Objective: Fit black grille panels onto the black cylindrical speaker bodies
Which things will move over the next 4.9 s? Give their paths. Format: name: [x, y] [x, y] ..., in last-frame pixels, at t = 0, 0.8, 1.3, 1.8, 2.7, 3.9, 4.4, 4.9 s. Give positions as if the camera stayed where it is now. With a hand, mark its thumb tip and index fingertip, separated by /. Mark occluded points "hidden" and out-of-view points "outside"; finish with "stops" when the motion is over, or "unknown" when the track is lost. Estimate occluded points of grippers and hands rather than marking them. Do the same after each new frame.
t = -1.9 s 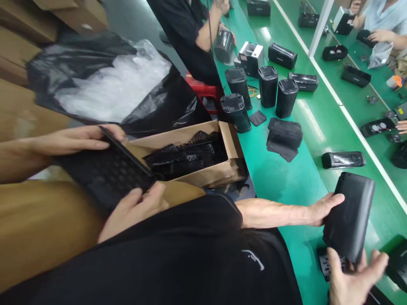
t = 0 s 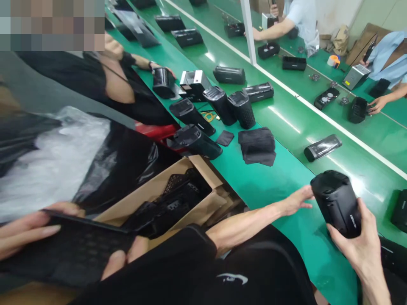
black cylindrical speaker: [337, 203] [336, 218] [327, 219] [328, 220] [321, 218] hidden hidden [360, 183]
cloth-lined black grille panel: [73, 250] [73, 250] [73, 250] [73, 250] [73, 250] [268, 183] [305, 193] [303, 188]
left hand: [317, 195]/[324, 188] [310, 207]/[319, 177] [310, 199]/[315, 182] [314, 197]/[314, 182] [313, 195]/[315, 180] [270, 179]/[269, 179] [302, 185]/[299, 188] [256, 170]/[257, 169]
right hand: [328, 221]/[360, 198] [346, 249]/[371, 222] [335, 236]/[348, 224] [337, 230]/[351, 219] [333, 235]/[335, 227] unknown

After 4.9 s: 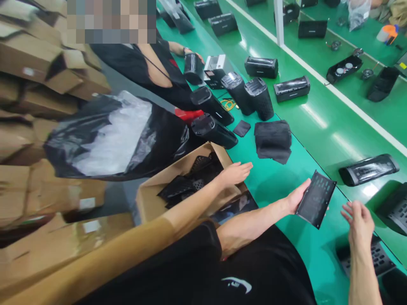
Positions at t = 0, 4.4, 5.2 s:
black cylindrical speaker: hidden [377, 275] [381, 267]
right hand: [350, 199]/[350, 201] [367, 285]/outside [377, 283]/outside

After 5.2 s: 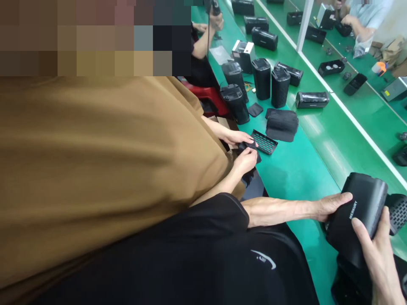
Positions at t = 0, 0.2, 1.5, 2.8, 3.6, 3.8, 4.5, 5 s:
black cylindrical speaker: [357, 216] [355, 203] [384, 247] [365, 259] outside outside [355, 194] [387, 181]
left hand: [353, 198]/[363, 210] [346, 192]/[347, 193] [336, 220]/[346, 190] [325, 204]/[323, 184] [353, 237]/[359, 201] [349, 235]/[358, 203] [336, 176]/[324, 166] [338, 223]/[327, 215]

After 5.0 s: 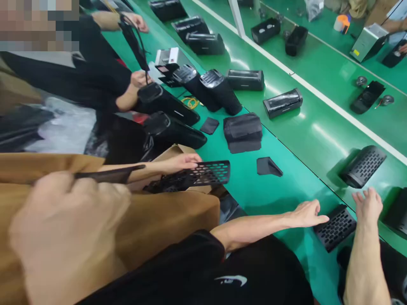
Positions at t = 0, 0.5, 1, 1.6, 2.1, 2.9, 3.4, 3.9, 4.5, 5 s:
perforated black grille panel: [336, 227] [341, 231] [293, 206] [291, 216] [291, 216] [291, 213] [292, 211] [292, 225] [325, 277] [327, 279]
perforated black grille panel: hidden hidden [321, 192] [313, 185] stops
black mesh cloth piece: [269, 167] [269, 167] [269, 167] [273, 168] [297, 201] [291, 219] [290, 213] [290, 226] [322, 275] [325, 277]
left hand: [330, 222]/[319, 214] [332, 224]/[326, 217] [292, 200]/[285, 202] [282, 168]/[281, 167] [298, 183]/[298, 188] [290, 208]/[295, 205] [296, 200]/[297, 190] [294, 205]/[292, 198] [313, 252]/[301, 227] [313, 260]/[304, 228]
right hand: [367, 186]/[367, 189] [337, 254]/[342, 259] [322, 195]/[328, 198] [318, 186]/[323, 184] [302, 204]/[302, 202] [298, 214]/[296, 220] [297, 224]/[300, 228] [306, 236]/[307, 237] [342, 270]/[339, 254] [346, 276]/[342, 258]

